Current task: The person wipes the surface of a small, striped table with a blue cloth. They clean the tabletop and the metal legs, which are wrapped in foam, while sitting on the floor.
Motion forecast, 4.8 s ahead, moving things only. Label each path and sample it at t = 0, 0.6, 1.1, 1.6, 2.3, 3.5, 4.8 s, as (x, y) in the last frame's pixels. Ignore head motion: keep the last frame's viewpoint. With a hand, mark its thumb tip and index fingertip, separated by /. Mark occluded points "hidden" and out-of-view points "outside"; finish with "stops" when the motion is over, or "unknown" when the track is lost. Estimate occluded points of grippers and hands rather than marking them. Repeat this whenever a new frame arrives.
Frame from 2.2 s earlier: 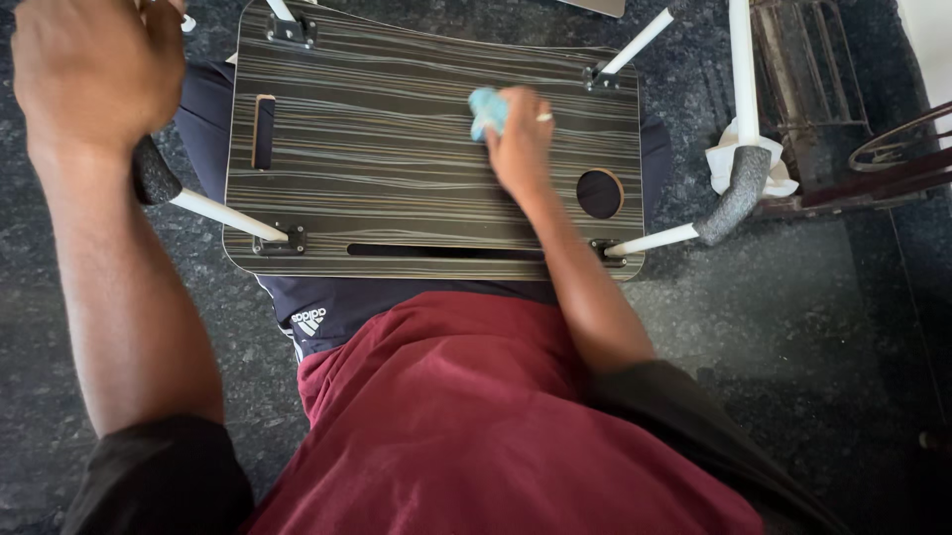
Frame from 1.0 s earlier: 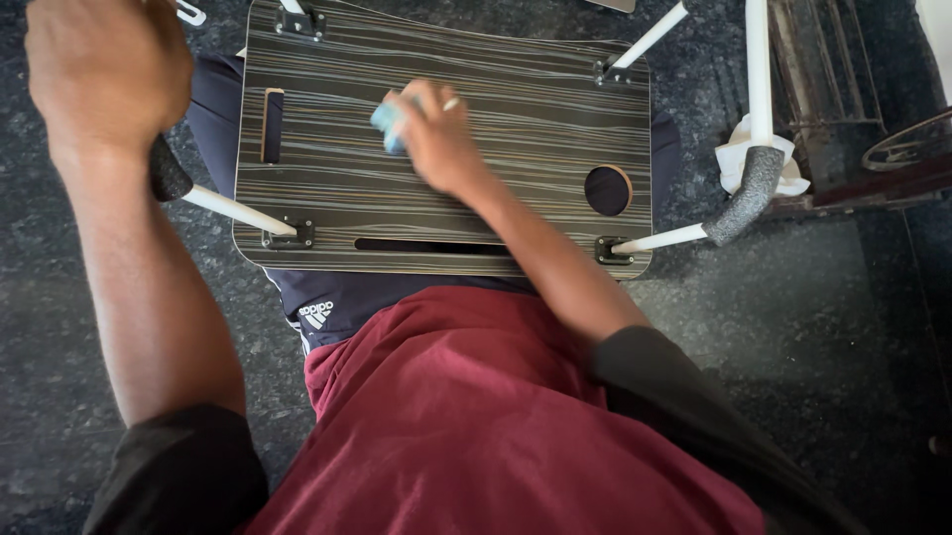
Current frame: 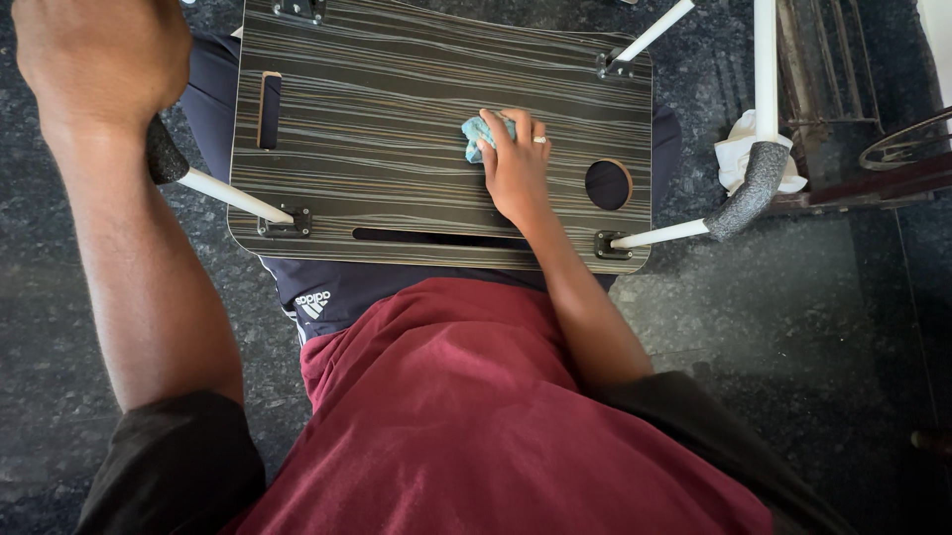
blue cloth: (480, 137) (479, 137) (480, 137) (488, 131) (483, 134) (482, 110) (426, 131)
left hand: (118, 10)/(118, 11) (120, 26)/(117, 26) (126, 33)/(122, 35) (128, 39)/(123, 40) (130, 43)/(122, 44) (132, 45)/(122, 46) (132, 33)/(120, 37)
right hand: (482, 146)/(483, 113) (481, 145)/(483, 114) (482, 144)/(483, 115) (490, 139)/(492, 109) (484, 148)/(491, 111) (483, 119)/(496, 77) (435, 153)/(443, 102)

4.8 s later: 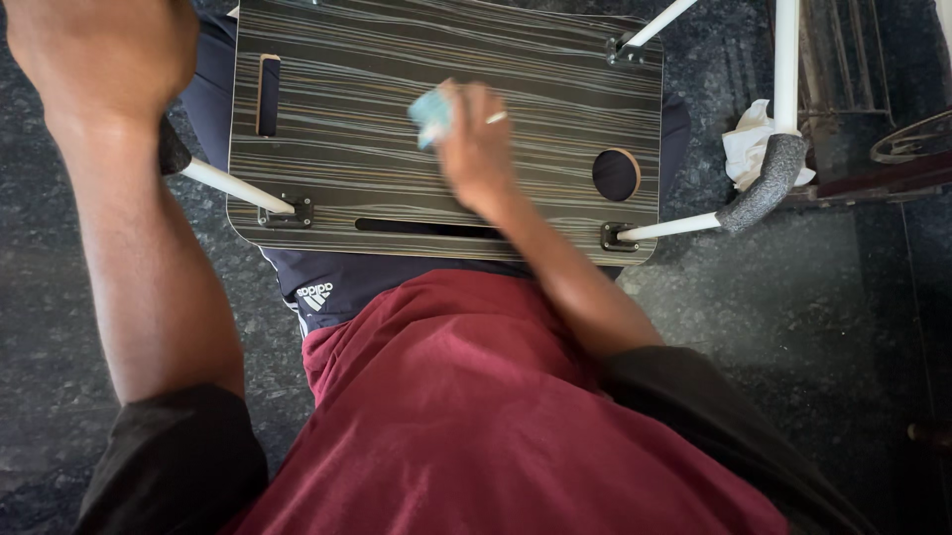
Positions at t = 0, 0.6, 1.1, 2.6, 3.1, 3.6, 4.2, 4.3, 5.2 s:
blue cloth: (431, 116) (354, 131) (422, 131) (456, 98) (381, 85) (476, 103) (365, 101) (375, 62) (365, 60)
left hand: (122, 3)/(110, 6) (122, 0)/(106, 5) (120, 0)/(104, 5) (247, 123)/(282, 150) stops
right hand: (440, 139)/(450, 86) (363, 150)/(364, 105) (426, 149)/(438, 107) (453, 120)/(469, 74) (386, 108)/(393, 54) (471, 131)/(483, 83) (384, 120)/(368, 69) (382, 89)/(385, 41) (379, 83)/(382, 28)

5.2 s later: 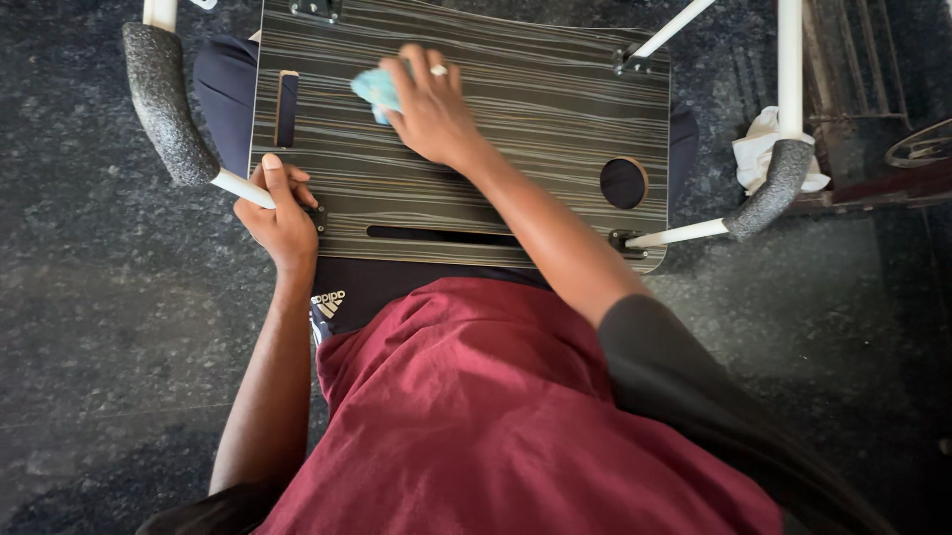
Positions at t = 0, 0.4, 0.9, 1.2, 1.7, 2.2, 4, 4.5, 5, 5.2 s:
blue cloth: (376, 92) (348, 169) (384, 173) (363, 175) (388, 190) (402, 134) hidden (540, 217) (508, 218) (588, 226)
right hand: (390, 112)/(390, 63) (369, 188)/(350, 136) (391, 194)/(387, 144) (378, 194)/(367, 144) (404, 213)/(394, 162) (413, 149)/(409, 116) unknown

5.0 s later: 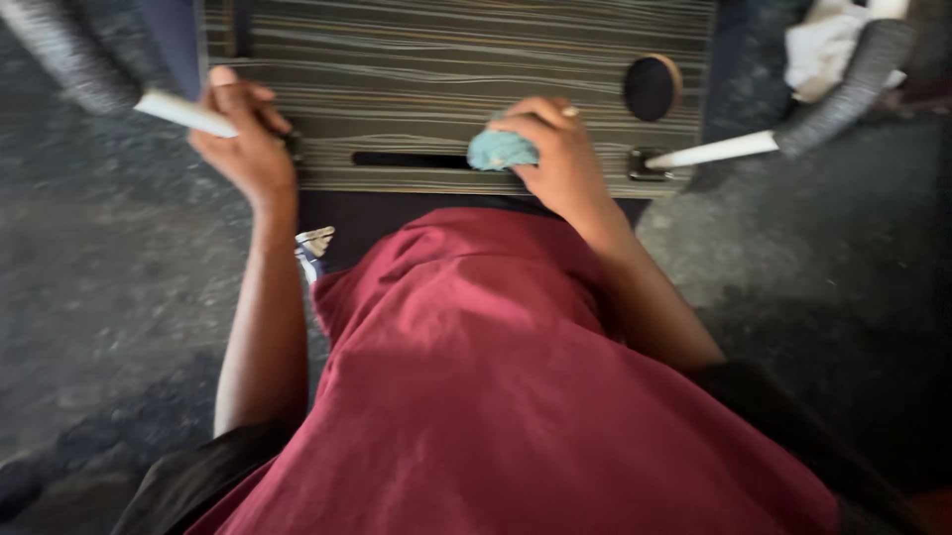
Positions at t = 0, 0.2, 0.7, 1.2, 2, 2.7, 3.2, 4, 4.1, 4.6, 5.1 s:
blue cloth: (501, 150) (592, 159) (580, 145) (614, 115) outside (425, 62) (347, 15) (382, 53) (375, 62) (348, 67) outside
striped folding lap table: (454, 62) (450, 70) (452, 71) (448, 67) (445, 49) (461, 65) (470, 55) stops
left hand: (218, 76)/(261, 98) (222, 78)/(263, 98) (222, 78)/(263, 100) (223, 75)/(264, 98) (218, 86)/(260, 110) (234, 90)/(275, 115) (232, 87)/(275, 111) stops
right hand: (513, 163)/(498, 128) (598, 175)/(599, 139) (602, 162)/(601, 122) (635, 127)/(647, 94) outside (436, 100)/(420, 47) (367, 56)/outside (401, 103)/(377, 45) (395, 115)/(370, 56) (377, 112)/(346, 54) (414, 22)/outside

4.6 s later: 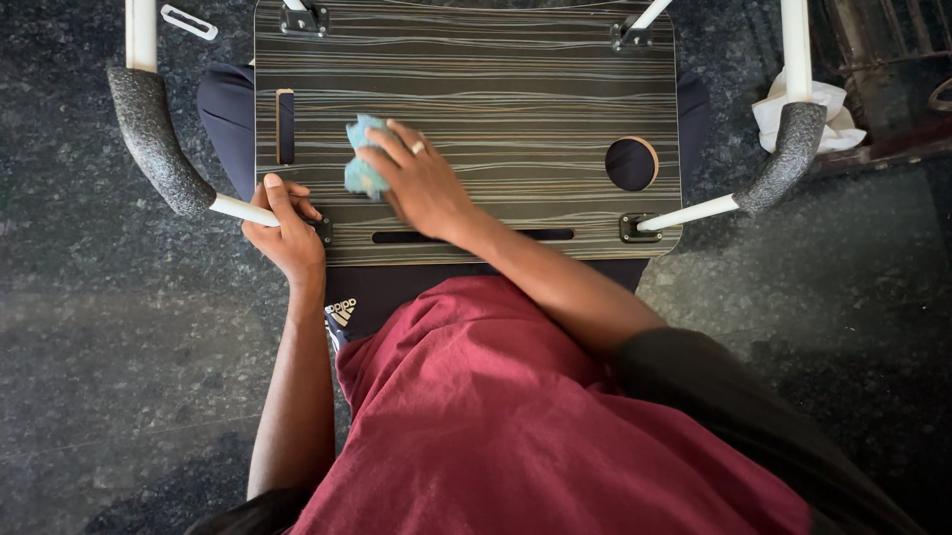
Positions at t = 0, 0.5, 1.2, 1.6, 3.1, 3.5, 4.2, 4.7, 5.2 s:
blue cloth: (366, 156) (410, 80) (463, 126) (417, 93) (400, 114) (315, 129) (335, 180) (426, 105) (579, 94)
striped folding lap table: (467, 135) (464, 135) (452, 142) (451, 142) (443, 139) (442, 134) (445, 140) (460, 134) (462, 132)
right hand: (391, 190)/(364, 147) (421, 116)/(408, 73) (471, 161)/(469, 114) (422, 125)/(417, 80) (410, 145)/(399, 101) (336, 165)/(307, 128) (371, 201)/(336, 167) (438, 128)/(431, 97) (569, 120)/(582, 81)

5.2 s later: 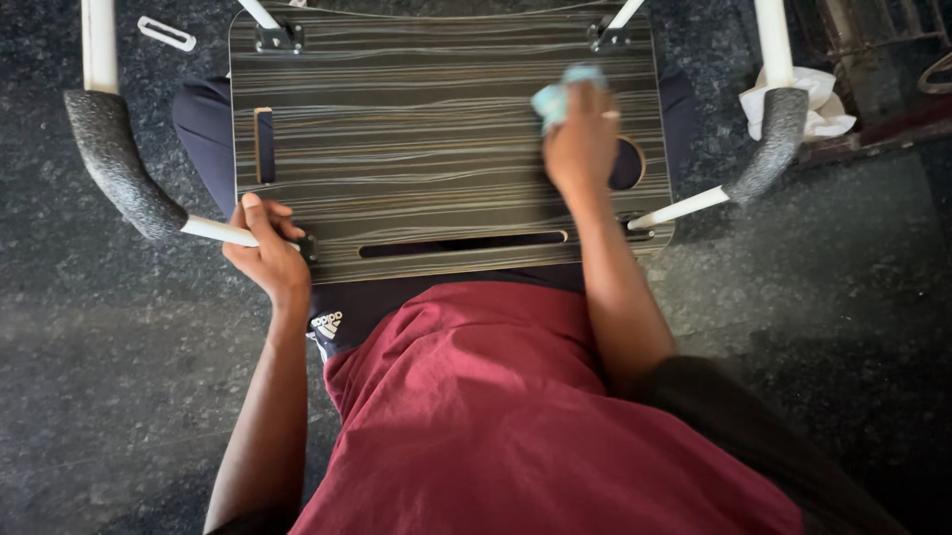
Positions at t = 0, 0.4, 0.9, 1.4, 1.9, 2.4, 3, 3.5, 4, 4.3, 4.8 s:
blue cloth: (564, 97) (504, 84) (529, 121) (528, 135) (439, 110) (518, 98) (500, 126) (430, 148) (432, 109) (355, 134) (376, 98)
right hand: (555, 124)/(567, 84) (503, 116)/(513, 72) (530, 155)/(537, 111) (522, 168)/(541, 120) (453, 144)/(442, 99) (527, 129)/(516, 90) (514, 158)/(502, 120) (441, 182)/(429, 136) (436, 142)/(434, 96) (380, 171)/(356, 125) (387, 132)/(371, 90)

